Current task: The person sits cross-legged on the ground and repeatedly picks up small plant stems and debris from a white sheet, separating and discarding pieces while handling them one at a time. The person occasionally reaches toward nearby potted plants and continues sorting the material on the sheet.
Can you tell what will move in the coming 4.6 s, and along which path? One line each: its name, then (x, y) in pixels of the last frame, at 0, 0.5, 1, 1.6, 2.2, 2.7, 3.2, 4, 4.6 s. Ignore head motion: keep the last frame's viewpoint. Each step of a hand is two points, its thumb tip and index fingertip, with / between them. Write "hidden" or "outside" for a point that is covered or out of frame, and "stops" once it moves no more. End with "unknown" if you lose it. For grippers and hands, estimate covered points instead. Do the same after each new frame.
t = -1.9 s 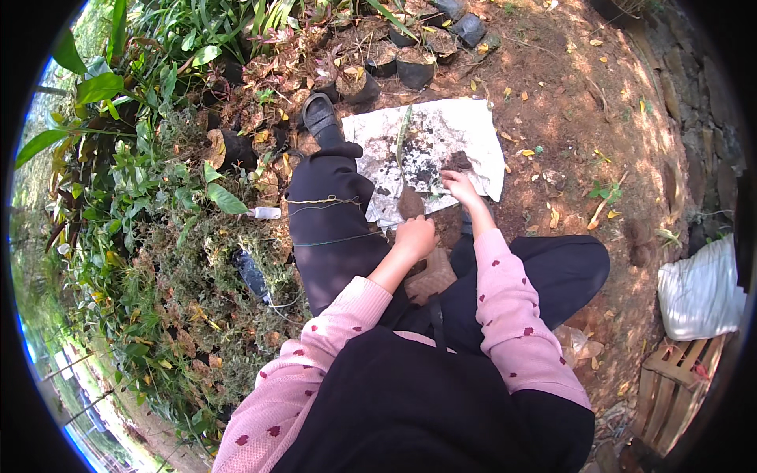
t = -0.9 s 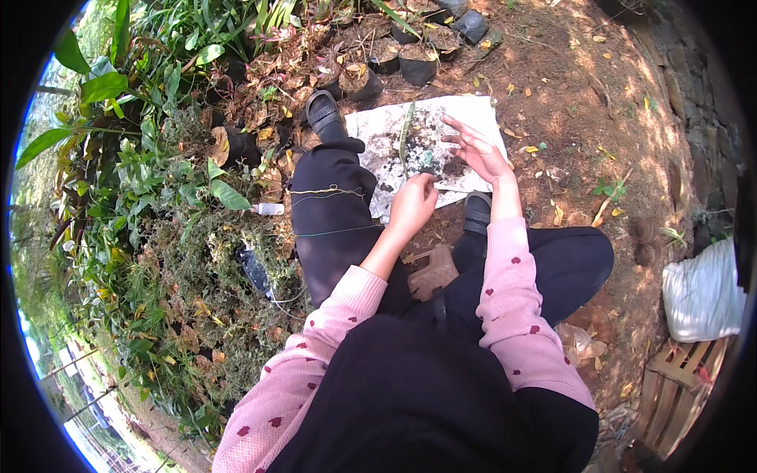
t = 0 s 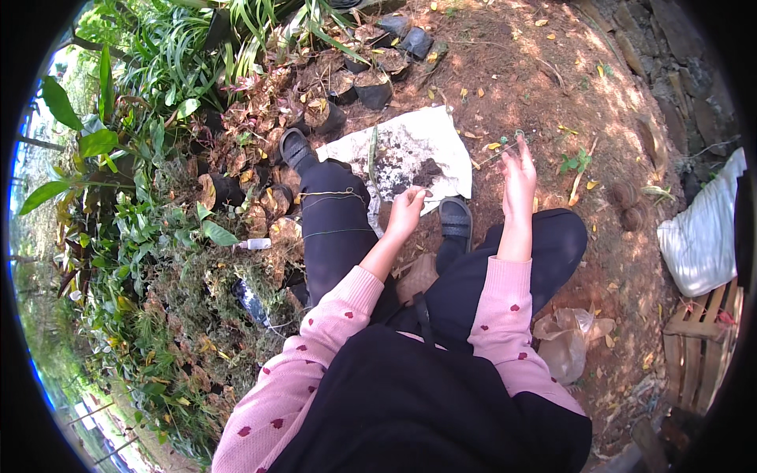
tangled green string: (483, 163) (432, 184) (420, 185) (426, 182) (478, 189) (446, 204) (446, 200) (440, 169) (432, 168)
left hand: (424, 191)/(430, 195) (417, 186)/(413, 174) (405, 181)/(400, 165) (389, 185)/(389, 173) (389, 206)/(390, 193) (434, 201)/(434, 183) (390, 178)/(397, 183) (372, 187)/(378, 189) (411, 170)/(414, 162)
right hand: (505, 154)/(518, 136) (443, 189)/(445, 182) (432, 179)/(434, 178) (499, 155)/(496, 152) (533, 154)/(531, 152) (445, 176)/(435, 166) (449, 196)/(443, 183) (459, 165)/(464, 139) (436, 173)/(440, 154)

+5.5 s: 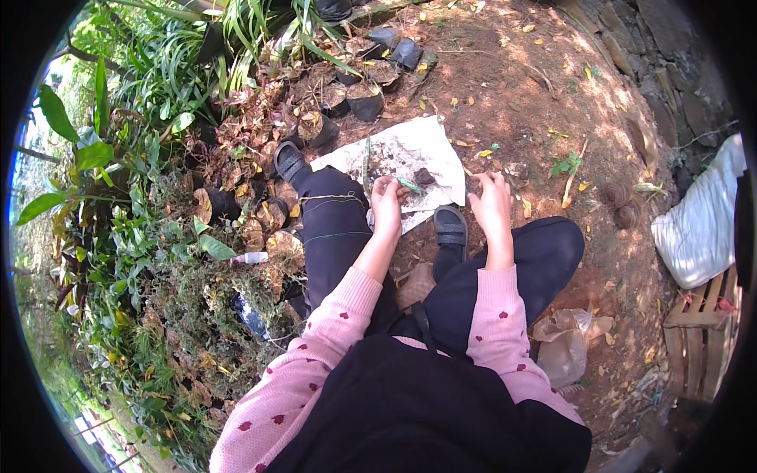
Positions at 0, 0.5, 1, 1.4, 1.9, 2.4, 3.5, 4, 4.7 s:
tangled green string: (410, 186) (425, 185) (422, 184) (418, 183) (438, 175) (477, 189) (427, 199) (421, 199) (425, 182)
left hand: (393, 179)/(393, 177) (421, 186)/(418, 179) (406, 188)/(402, 181) (380, 190)/(375, 182) (380, 188)/(370, 181) (361, 184)/(358, 180) (407, 204)/(402, 196) (402, 193)/(402, 189) (405, 183)/(407, 181)
right hand: (475, 195)/(480, 176) (432, 193)/(436, 188) (445, 177)/(444, 175) (467, 164)/(468, 163) (498, 164)/(510, 155) (536, 174)/(550, 168) (459, 175)/(452, 160) (453, 196)/(454, 176) (459, 168)/(453, 159)

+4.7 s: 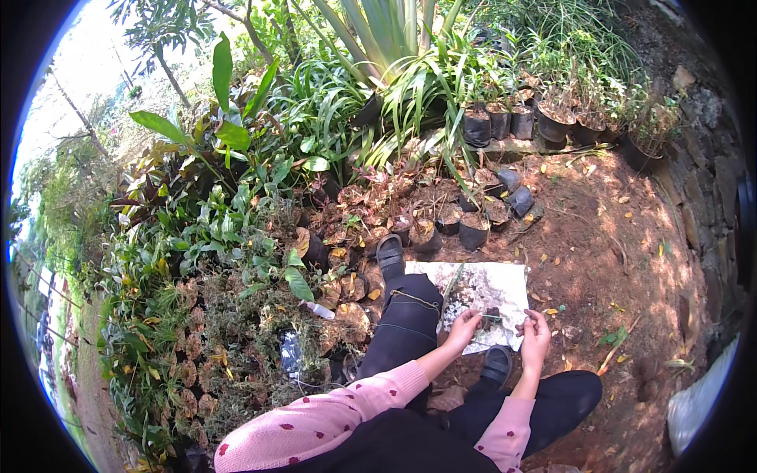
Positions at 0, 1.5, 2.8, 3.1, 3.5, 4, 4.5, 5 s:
tangled green string: (497, 319) (508, 334) (503, 336) (507, 340) (507, 339) (530, 333) (532, 336) (530, 349)
left hand: (481, 314)/(482, 314) (487, 336)/(488, 337) (500, 339)/(498, 328) (502, 344)/(503, 335) (488, 346)/(491, 340) (468, 333)/(470, 331) (457, 325)/(460, 327) (442, 308)/(443, 305)
right hand: (528, 317)/(526, 309) (541, 323)/(539, 319) (507, 341)/(507, 333) (525, 330)/(524, 323) (555, 326)/(559, 317) (581, 333)/(589, 328) (595, 344)/(601, 343) (603, 352)/(606, 349)

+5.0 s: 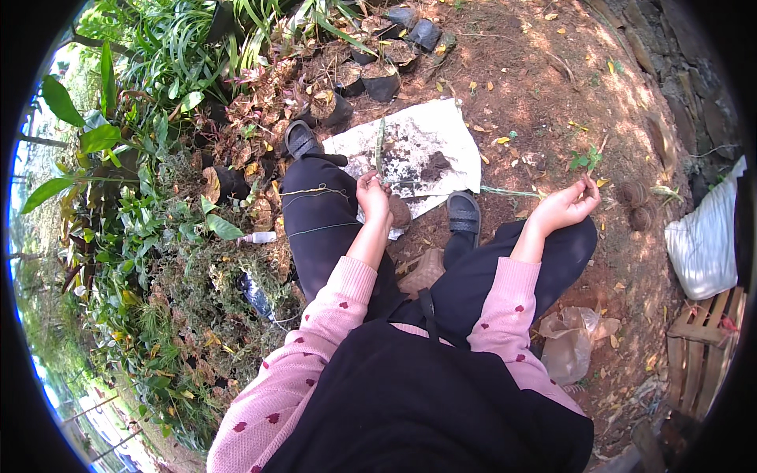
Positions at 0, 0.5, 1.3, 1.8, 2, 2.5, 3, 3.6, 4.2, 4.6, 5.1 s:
tangled green string: (491, 190) (486, 179) (445, 185) (459, 180) (460, 178) (455, 171) (430, 169) (417, 174) (438, 169) (451, 167) (416, 165)
left hand: (373, 176)/(372, 172) (376, 169)/(375, 163) (439, 180)/(437, 175) (453, 185)/(449, 179) (452, 185)/(446, 178) (439, 173)/(436, 170) (425, 174)/(423, 169) (415, 181)/(412, 174) (451, 177)/(450, 167) (444, 170)/(441, 163) (405, 159)/(405, 155)
right hand: (583, 181)/(586, 178) (560, 163)/(565, 156) (448, 189)/(448, 181) (466, 181)/(468, 175) (468, 170)/(467, 168) (470, 161)/(468, 156) (433, 178)/(433, 169) (415, 177)/(418, 163) (450, 175)/(452, 164) (454, 168)/(454, 158) (418, 171)/(421, 166)

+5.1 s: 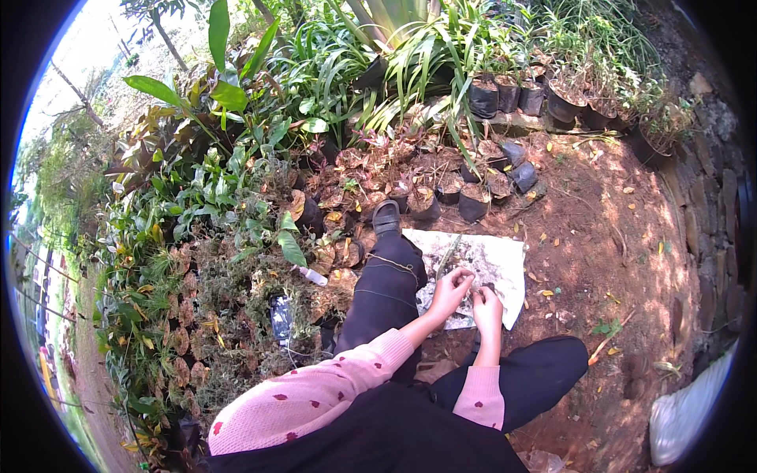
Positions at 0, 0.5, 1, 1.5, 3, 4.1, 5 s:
tangled green string: (475, 287) (455, 277) (457, 279) (488, 306) (472, 311) (500, 290) (498, 301)
left hand: (471, 279)/(471, 276) (437, 265)/(443, 265) (445, 272)/(451, 277) (460, 319)/(463, 305) (474, 281)/(480, 300) (407, 247)/(419, 241) (472, 311)/(481, 292)
right hand: (475, 293)/(478, 289) (468, 279)/(469, 274) (473, 274)/(469, 268) (514, 299)/(519, 294) (479, 312)/(494, 285) (568, 327)/(571, 325) (519, 313)/(515, 310)

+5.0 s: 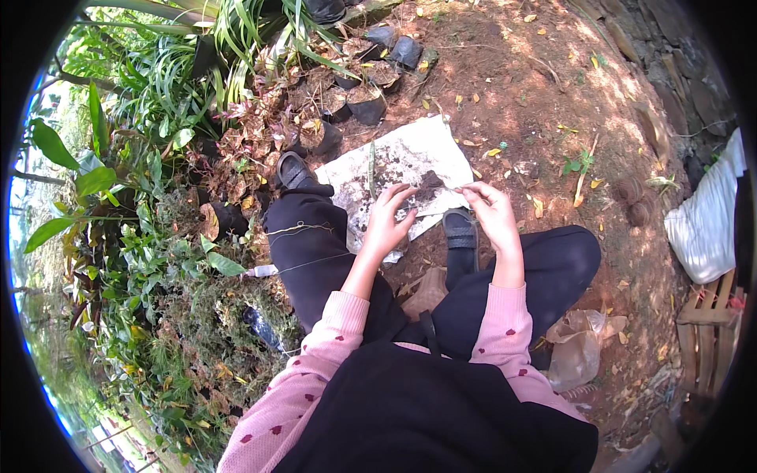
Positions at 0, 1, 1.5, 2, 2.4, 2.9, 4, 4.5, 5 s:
tangled green string: (435, 189) (440, 211) (425, 202) (425, 198) (428, 202) (423, 203) (427, 200) (411, 204) (397, 214)
left hand: (415, 214)/(413, 190) (411, 193)/(436, 198) (408, 194)/(431, 196) (413, 192)/(433, 190) (423, 204)/(426, 192) (419, 204)/(419, 203) (425, 205)/(420, 195) (406, 199)/(406, 194) (392, 207)/(390, 199)
right hand: (466, 192)/(460, 189) (453, 210)/(451, 205) (430, 204)/(429, 201) (432, 196)/(428, 195) (433, 200)/(428, 198) (429, 203)/(427, 202) (433, 202)/(430, 198) (419, 206)/(419, 202) (402, 210)/(402, 208)

